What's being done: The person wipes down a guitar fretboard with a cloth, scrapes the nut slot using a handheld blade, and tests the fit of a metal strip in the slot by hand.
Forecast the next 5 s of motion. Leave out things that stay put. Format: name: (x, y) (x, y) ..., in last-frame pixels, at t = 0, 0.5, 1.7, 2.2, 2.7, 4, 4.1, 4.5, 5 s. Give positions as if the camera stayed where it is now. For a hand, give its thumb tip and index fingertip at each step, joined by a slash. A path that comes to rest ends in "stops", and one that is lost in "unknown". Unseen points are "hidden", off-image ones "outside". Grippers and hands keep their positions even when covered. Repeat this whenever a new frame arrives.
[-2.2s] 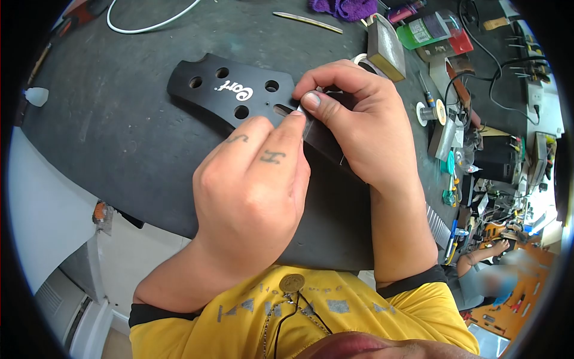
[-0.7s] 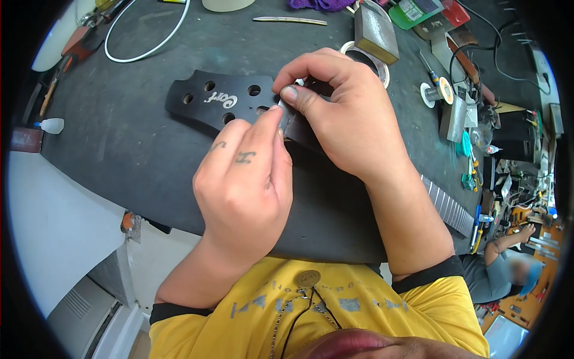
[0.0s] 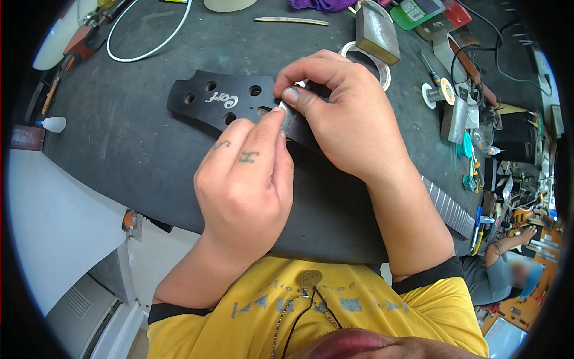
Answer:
flat silver utility blade: (283, 108) (284, 108) (286, 105) (286, 106) (287, 108) (283, 121) stops

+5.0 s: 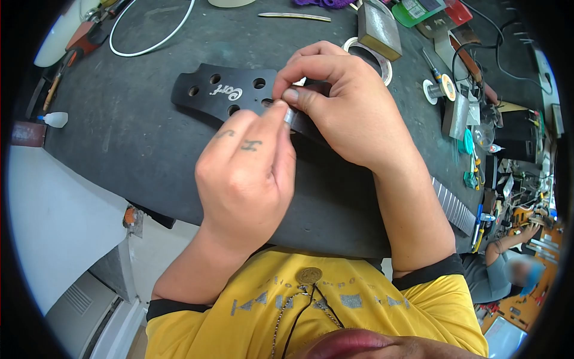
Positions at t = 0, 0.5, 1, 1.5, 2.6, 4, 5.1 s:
flat silver utility blade: (289, 115) (290, 116) (146, 90) (133, 93) hidden (287, 125) (290, 123)
left hand: (272, 126)/(281, 106) (277, 125)/(283, 103) (120, 115)/(128, 93) (118, 101)/(121, 91) (167, 123)/(163, 121) (272, 143)/(284, 125) (279, 138)/(285, 125)
right hand: (288, 95)/(281, 92) (293, 95)/(284, 93) (343, 40)/(328, 26) (322, 54)/(308, 39) (339, 89)/(339, 47) (311, 109)/(292, 108) (310, 102)/(295, 105)

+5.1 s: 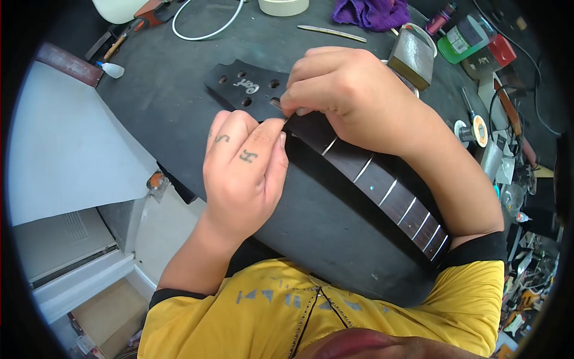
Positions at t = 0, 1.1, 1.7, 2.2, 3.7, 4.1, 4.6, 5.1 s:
left hand: (274, 133)/(280, 121) (279, 126)/(284, 112) (279, 126)/(283, 111) (281, 127)/(288, 113) (279, 131)/(283, 114) (279, 138)/(284, 116) (278, 130)/(283, 116) (272, 134)/(276, 120)
right hand: (313, 108)/(296, 106) (315, 93)/(296, 95) (316, 95)/(297, 94) (319, 96)/(302, 98) (313, 93)/(299, 93) (313, 98)/(299, 97) (316, 100)/(297, 97) (301, 116)/(291, 107)

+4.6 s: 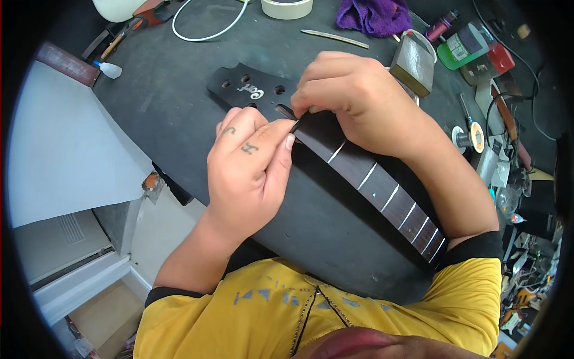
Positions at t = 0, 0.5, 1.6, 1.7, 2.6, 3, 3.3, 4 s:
flat silver utility blade: (297, 123) (290, 132) (244, 85) (231, 82) (181, 69) (270, 110) (288, 119) (296, 119)
left hand: (284, 137)/(290, 124) (278, 141)/(283, 128) (227, 117)/(228, 101) (209, 113)/(213, 95) (157, 84)/(159, 77) (245, 125)/(247, 118) (268, 137)/(268, 127) (275, 136)/(279, 118)
right hand: (321, 107)/(304, 105) (308, 124)/(299, 116) (323, 65)/(317, 31) (339, 55)/(329, 31) (329, 74)/(314, 65) (332, 63)/(315, 50) (304, 100)/(300, 93) (307, 107)/(296, 103)

